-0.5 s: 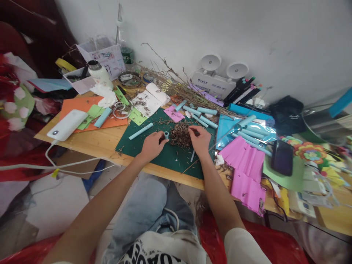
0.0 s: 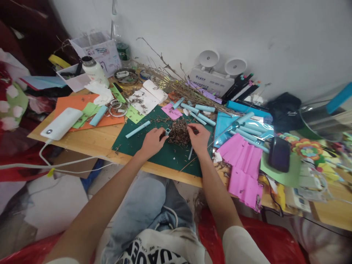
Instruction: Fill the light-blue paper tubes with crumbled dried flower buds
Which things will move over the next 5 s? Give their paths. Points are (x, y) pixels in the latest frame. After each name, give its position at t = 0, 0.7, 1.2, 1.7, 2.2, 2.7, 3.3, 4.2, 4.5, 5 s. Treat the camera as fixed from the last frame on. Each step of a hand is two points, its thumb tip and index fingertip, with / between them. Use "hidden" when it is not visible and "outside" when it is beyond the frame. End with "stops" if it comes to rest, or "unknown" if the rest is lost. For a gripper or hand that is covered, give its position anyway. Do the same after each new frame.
light-blue paper tube: (167, 132) (169, 133) (170, 133) (167, 125) (178, 124) (174, 124) (176, 125) (176, 126) stops
left hand: (167, 136)/(164, 136) (168, 137)/(167, 134) (170, 138)/(169, 134) (167, 129)/(167, 127) (179, 128)/(179, 128) (177, 127)/(176, 128) (178, 129)/(178, 129) (178, 129)/(179, 129) stops
right hand: (189, 127)/(187, 125) (189, 127)/(186, 127) (188, 128)/(185, 127) (187, 127)/(185, 126) (183, 128)/(182, 127) (184, 128)/(183, 127) (181, 129)/(181, 128) (182, 130)/(178, 129) (187, 127)/(183, 127) (184, 128)/(181, 124)

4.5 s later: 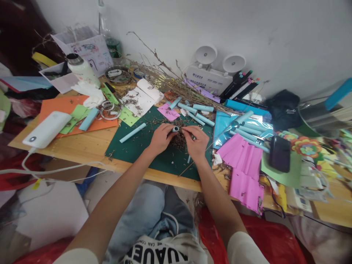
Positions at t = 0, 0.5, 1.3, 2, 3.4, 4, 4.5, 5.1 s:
right hand: (185, 129)/(181, 129) (182, 131)/(179, 127) (183, 131)/(179, 129) (178, 133)/(176, 132) (184, 129)/(181, 129) (180, 132)/(180, 129) stops

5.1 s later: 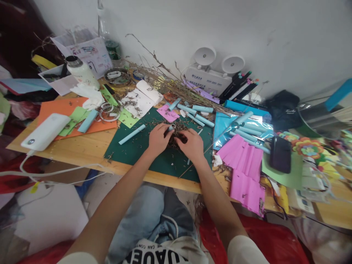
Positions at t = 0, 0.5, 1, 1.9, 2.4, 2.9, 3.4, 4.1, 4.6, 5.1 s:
light-blue paper tube: (171, 128) (174, 132) (174, 132) (171, 128) (157, 121) (163, 132) stops
thin pale tamping stick: (189, 161) (189, 161) (189, 161) (189, 161) (195, 143) (206, 124) (175, 115) (174, 121) (170, 114) (172, 118)
left hand: (173, 130)/(173, 128) (174, 133)/(176, 130) (174, 133)/(176, 130) (173, 130)/(172, 128) (161, 125)/(161, 124) (165, 135)/(162, 134) (163, 136)/(163, 136) stops
right hand: (178, 135)/(179, 134) (187, 129)/(184, 130) (181, 133)/(178, 133) (200, 128)/(198, 132) (195, 146)/(196, 150) (198, 129)/(199, 126) (167, 126)/(166, 126) (163, 126)/(163, 129) (164, 124)/(166, 126) (165, 126)/(163, 126)

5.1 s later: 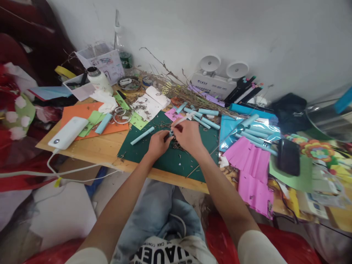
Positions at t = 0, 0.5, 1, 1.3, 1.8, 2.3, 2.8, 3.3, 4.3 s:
thin pale tamping stick: (182, 120) (177, 115) (185, 115) (177, 118) (172, 120) (184, 119) (177, 118) stops

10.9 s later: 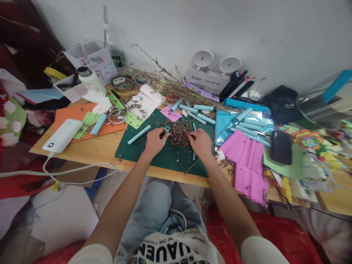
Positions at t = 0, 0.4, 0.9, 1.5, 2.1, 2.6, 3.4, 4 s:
right hand: (191, 134)/(189, 134) (192, 128)/(191, 129) (186, 127)/(186, 129) (190, 130)/(188, 130) (192, 128)/(189, 125) (180, 122)/(179, 119) (172, 130)/(166, 126) (172, 130)/(166, 130)

